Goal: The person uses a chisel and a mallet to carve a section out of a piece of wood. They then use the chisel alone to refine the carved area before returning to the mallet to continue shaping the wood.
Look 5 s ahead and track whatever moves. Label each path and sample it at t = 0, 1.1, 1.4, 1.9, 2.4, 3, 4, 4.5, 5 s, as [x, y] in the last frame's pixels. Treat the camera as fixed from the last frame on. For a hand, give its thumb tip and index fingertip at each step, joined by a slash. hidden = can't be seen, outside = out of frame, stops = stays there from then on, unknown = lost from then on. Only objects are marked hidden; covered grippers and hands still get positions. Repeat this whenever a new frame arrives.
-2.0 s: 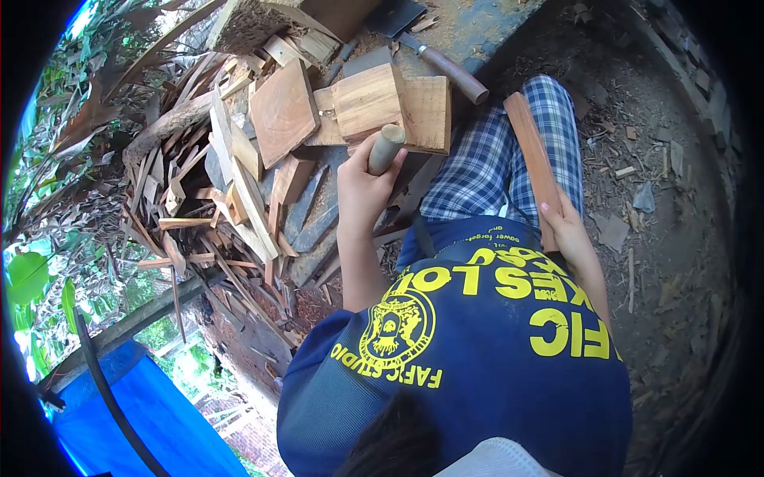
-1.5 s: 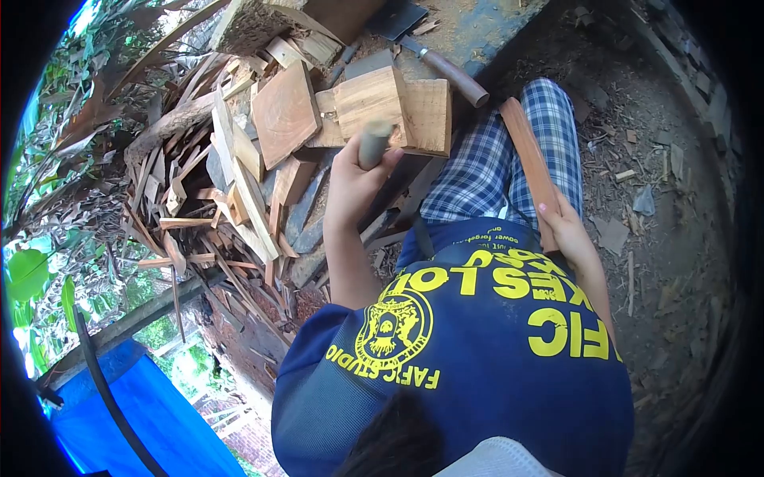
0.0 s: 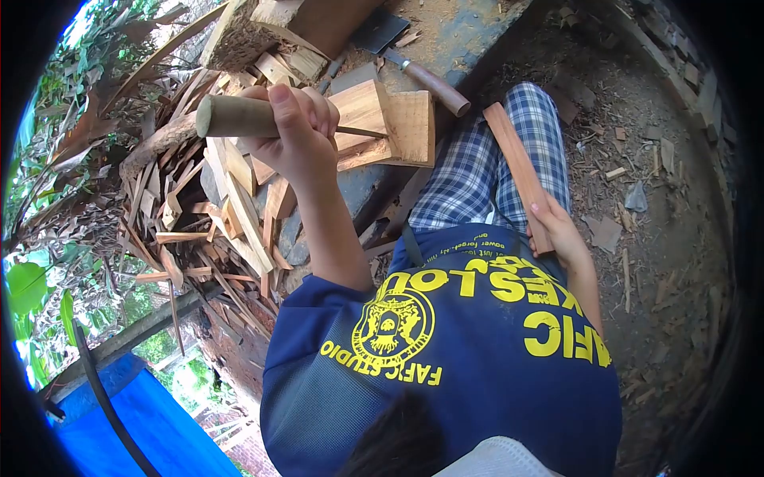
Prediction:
chisel with olive-green handle: [281, 120] [296, 94] [315, 84] [327, 79] [331, 64] [336, 62] [407, 61] [300, 97] [424, 40]
long reddish wooden stick mallet: [523, 175] outside hidden hidden hidden hidden [407, 45] [417, 50] [417, 50]
square notched wood block: [361, 124] [361, 124] [361, 124] [361, 124] [361, 124] [361, 124] [372, 122] stops
left hand: [276, 84]/[275, 88] [305, 69]/[293, 75] [322, 69]/[292, 54] [327, 75]/[297, 53] [336, 79]/[294, 46] [330, 81]/[296, 51] [345, 96]/[338, 94] [341, 96]/[340, 96] [338, 96]/[339, 96]
right hand: [533, 203]/[532, 187] [585, 39]/outside unknown

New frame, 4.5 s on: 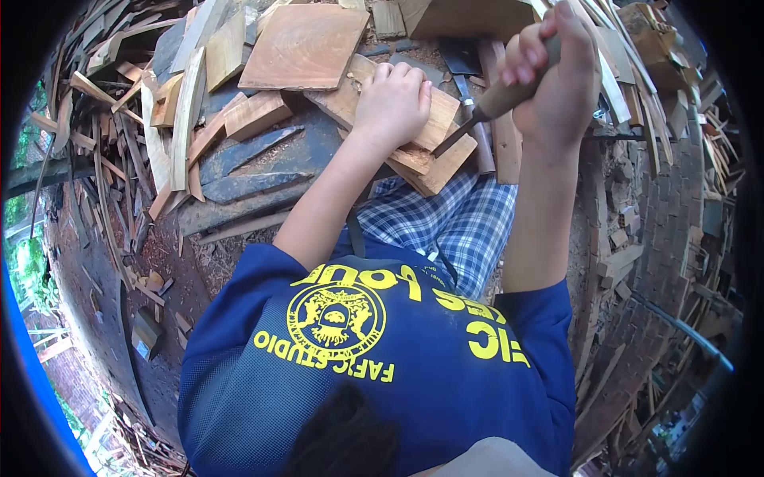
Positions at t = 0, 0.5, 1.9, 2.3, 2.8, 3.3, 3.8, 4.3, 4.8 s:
chisel with olive-green handle: [498, 100] [500, 101] [556, 225] [565, 212] [519, 134] [518, 121] [558, 177] [566, 201] [577, 190]
square notched wood block: [418, 126] [422, 125] [411, 120] [409, 120] [407, 122] [404, 124] [406, 126] [429, 129] [425, 141]
left hand: [427, 86]/[418, 83] [425, 85]/[418, 82] [399, 164]/[395, 163] [397, 163]/[387, 163] [402, 166]/[381, 140] [392, 172]/[353, 119] [418, 184]/[364, 119] [439, 178]/[410, 115] [473, 115]/[450, 93]
right hand: [568, 12]/[548, 34] [531, 56]/[533, 67] [631, 248]/[619, 251] [637, 234]/[620, 226] [609, 79]/[576, 100] [621, 72]/[588, 93] [633, 192]/[635, 195] [643, 214]/[626, 221] [655, 187]/[640, 192]

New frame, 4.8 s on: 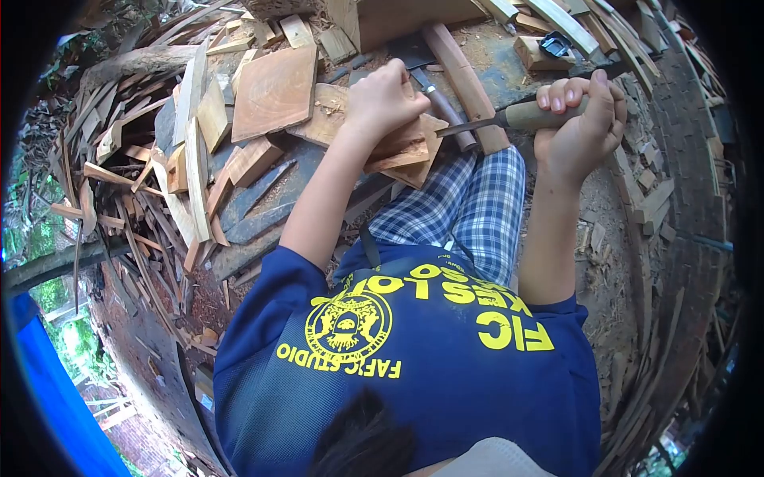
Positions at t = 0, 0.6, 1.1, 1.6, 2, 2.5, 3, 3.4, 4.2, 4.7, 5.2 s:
chisel with olive-green handle: [521, 116] [519, 134] [496, 151] [555, 160] [613, 212] [452, 128] [482, 112] [476, 101] [542, 197] [467, 131] hidden
square notched wood block: [398, 137] [363, 154] [375, 180] [424, 170] [427, 141] [405, 115] [420, 116] [402, 120] [423, 143] [384, 96] [385, 106]
left hand: [425, 97]/[400, 86] [338, 112]/[320, 120] [358, 161]/[330, 157] [380, 165]/[433, 163] [388, 152]/[443, 141] [411, 137]/[456, 126] [394, 128]/[354, 87] [377, 152]/[356, 124] [427, 186]/[427, 183] [345, 115]/[339, 97] [348, 131]/[350, 100]
right hand: [602, 75]/[590, 88] [616, 112]/[604, 130] [597, 132]/[584, 141] [676, 199]/[652, 206] [711, 314]/[695, 290] [419, 146]/[430, 100] [452, 134]/[452, 96] [434, 105]/[443, 84] [686, 233]/[641, 242] [639, 128]/[585, 138] [289, 76]/[299, 90]

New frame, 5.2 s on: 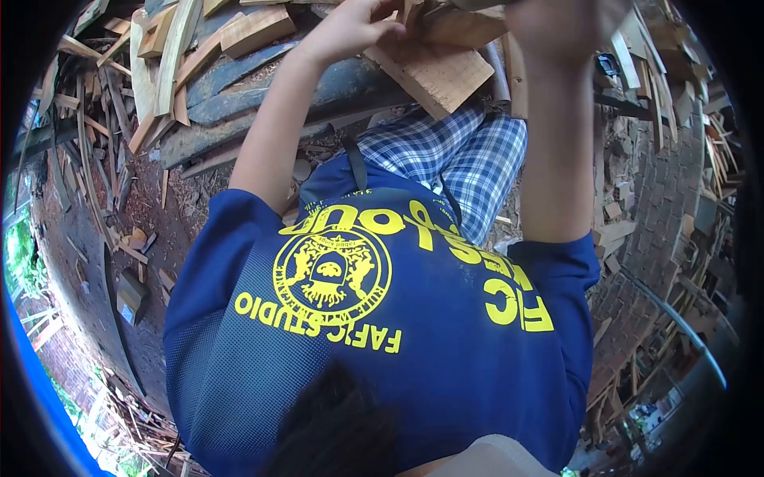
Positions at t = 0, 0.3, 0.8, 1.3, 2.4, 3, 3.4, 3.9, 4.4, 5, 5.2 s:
chisel with olive-green handle: hidden hidden hidden hidden outside outside [452, 4] [450, 5] [464, 7] outside [502, 2]
square notched wood block: [457, 23] [453, 22] [457, 20] [460, 16] [459, 17] [451, 19] [447, 24] [438, 24] [443, 24] [444, 22] [452, 20]
left hand: [403, 28]/outside outside outside outside outside outside outside outside stops

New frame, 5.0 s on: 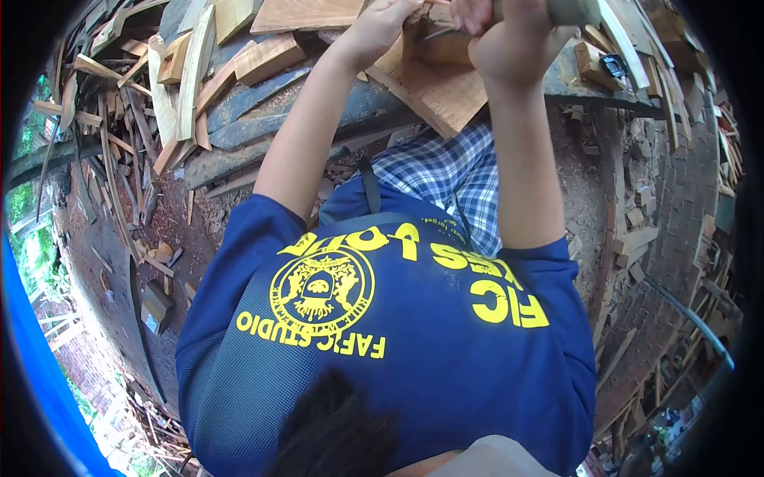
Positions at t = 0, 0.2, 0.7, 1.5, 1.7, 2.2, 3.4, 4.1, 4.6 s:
chisel with olive-green handle: [495, 14] [474, 24] [491, 20] hidden hidden hidden [577, 118] [588, 127] [580, 95]
square notched wood block: [442, 42] [449, 40] [451, 40] [437, 45] [442, 47] [451, 44] [489, 35] [424, 42] [427, 52]
left hand: outside/[441, 5] outside/[439, 6] outside/[437, 7] outside/[442, 4] outside/[434, 3] outside/[437, 4] [510, 40]/[507, 8] [410, 84]/[394, 50] [473, 23]/[449, 10]
right hand: outside outside outside outside outside outside [579, 109]/[591, 107] [606, 124]/[601, 121] [585, 65]/[584, 71]

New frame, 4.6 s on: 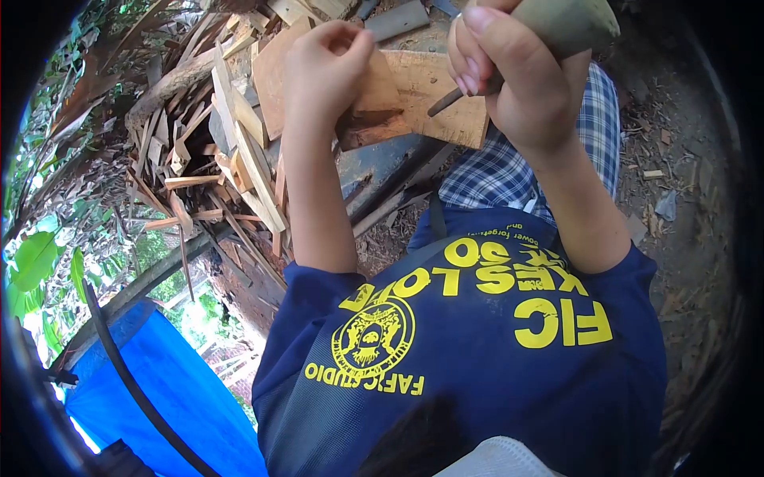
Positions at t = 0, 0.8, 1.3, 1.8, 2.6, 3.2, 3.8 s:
chisel with olive-green handle: [507, 62] outside [400, 0] [414, 12] outside [345, 16] [548, 51]
square notched wood block: [372, 101] [375, 116] [384, 100] [376, 91] [377, 109] [370, 119] [370, 97]
left hand: [382, 36]/[360, 38] [350, 35]/[331, 40] [340, 5]/[327, 10] [320, 32]/[326, 43] [352, 28]/[327, 25] [334, 25]/[325, 31] [331, 42]/[322, 64]
right hand: [473, 3]/[483, 13] outside outside outside [329, 3]/[325, 0] [317, 38]/[319, 27] [540, 22]/[558, 37]

